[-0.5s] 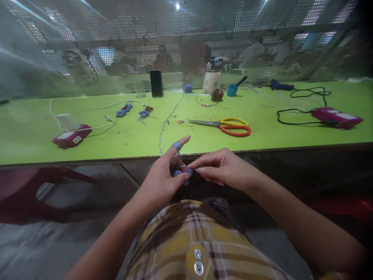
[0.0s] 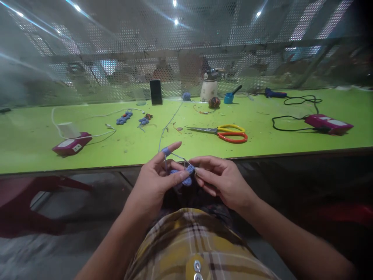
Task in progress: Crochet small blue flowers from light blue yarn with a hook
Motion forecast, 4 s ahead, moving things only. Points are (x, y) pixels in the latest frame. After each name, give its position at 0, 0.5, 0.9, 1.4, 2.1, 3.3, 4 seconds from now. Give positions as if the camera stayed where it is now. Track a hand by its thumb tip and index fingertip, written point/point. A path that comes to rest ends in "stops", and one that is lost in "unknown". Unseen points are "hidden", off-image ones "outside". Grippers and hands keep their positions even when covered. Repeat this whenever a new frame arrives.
light blue crochet flower with yarn: (186, 175) (187, 180) (188, 183) (188, 181) stops
green-handled crochet hook: (195, 171) (204, 168) (204, 172) (204, 176) (198, 171) stops
left hand: (191, 171)/(179, 143) (194, 177)/(183, 145) (196, 180)/(185, 146) (196, 177)/(189, 152) (197, 179)/(190, 153) (193, 178)/(185, 150) (193, 176)/(188, 154)
right hand: (194, 170)/(188, 163) (208, 173)/(197, 164) (212, 174)/(201, 174) (208, 178)/(201, 177) (200, 174)/(193, 164) (198, 171)/(188, 166) (198, 173)/(188, 168)

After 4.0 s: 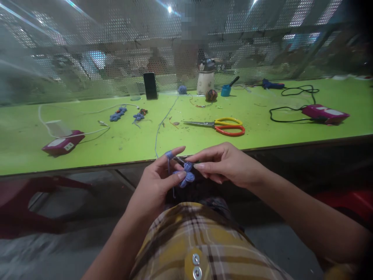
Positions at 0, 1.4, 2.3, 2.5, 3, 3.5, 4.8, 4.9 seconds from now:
light blue crochet flower with yarn: (186, 175) (193, 175) (195, 182) (195, 183) (197, 182) (197, 181) (193, 181) (193, 179)
green-handled crochet hook: (193, 165) (205, 165) (205, 173) (206, 175) (206, 170) (213, 169) (200, 175) (199, 173)
left hand: (190, 171)/(184, 149) (196, 169)/(181, 133) (198, 174)/(187, 136) (199, 172)/(187, 136) (201, 178)/(182, 134) (199, 178)/(185, 137) (199, 178)/(189, 141) (197, 179)/(190, 141)
right hand: (195, 168)/(185, 163) (211, 171)/(200, 163) (224, 177)/(205, 174) (229, 177)/(204, 176) (222, 174)/(203, 170) (217, 174)/(202, 167) (224, 183)/(202, 177) (222, 181)/(202, 176)

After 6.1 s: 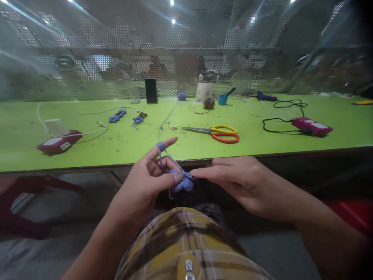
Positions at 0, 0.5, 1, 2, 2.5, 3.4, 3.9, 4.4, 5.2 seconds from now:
green-handled crochet hook: (191, 174) (201, 173) (199, 171) (196, 173) (194, 174) (195, 171) (193, 172) (194, 172) (196, 170)
left hand: (189, 176)/(176, 140) (190, 180)/(190, 159) (188, 169)/(185, 150) (189, 174)/(190, 152) (184, 179)/(200, 163) (189, 172)/(187, 155) (188, 178)/(196, 158) (190, 177)/(192, 157) (189, 177)/(187, 155)
right hand: (215, 181)/(190, 179) (203, 180)/(191, 171) (200, 177)/(189, 167) (196, 178)/(186, 169) (195, 180)/(188, 174) (197, 177)/(189, 169) (194, 177)/(187, 173) (196, 177)/(187, 172) (201, 176)/(194, 162)

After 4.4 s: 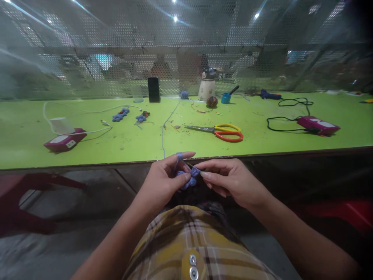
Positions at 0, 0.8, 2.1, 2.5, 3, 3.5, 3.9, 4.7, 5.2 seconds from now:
left hand: (195, 175)/(197, 155) (195, 175)/(192, 153) (198, 177)/(189, 148) (194, 172)/(169, 139) (195, 175)/(176, 143) (197, 177)/(175, 143) (193, 176)/(174, 144) (196, 180)/(175, 146) (198, 181)/(181, 147)
right hand: (200, 175)/(192, 170) (206, 174)/(198, 161) (209, 176)/(203, 173) (204, 174)/(196, 161) (204, 173)/(194, 164) (203, 171)/(194, 164) (202, 172)/(192, 166) (201, 173)/(189, 167) (201, 176)/(190, 168)

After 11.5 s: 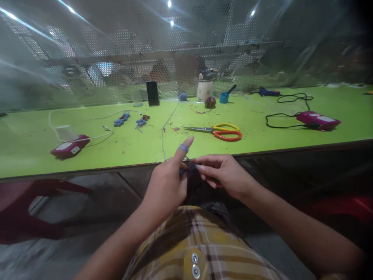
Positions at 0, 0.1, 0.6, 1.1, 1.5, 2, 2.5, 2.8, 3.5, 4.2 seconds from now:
light blue crochet flower with yarn: (190, 169) (192, 164) (194, 175) (197, 177) (197, 181) (200, 181) (200, 186) (202, 190) (199, 187) (193, 175)
green-handled crochet hook: (194, 165) (197, 161) (204, 165) (210, 167) (211, 173) (211, 172) (209, 180) (210, 183) (204, 180) hidden
left hand: (189, 175)/(191, 141) (189, 172)/(193, 143) (196, 172)/(188, 147) (197, 173)/(195, 150) (200, 177)/(199, 156) (203, 178)/(197, 154) (205, 180)/(203, 163) (206, 185)/(206, 166) (206, 183)/(202, 166) (193, 176)/(201, 159)
right hand: (193, 170)/(189, 165) (196, 165)/(190, 157) (205, 170)/(194, 161) (212, 173)/(198, 167) (217, 176)/(202, 173) (212, 176)/(200, 170) (224, 185)/(208, 182) (231, 187)/(209, 188) (227, 186)/(209, 185) (212, 177)/(197, 170)

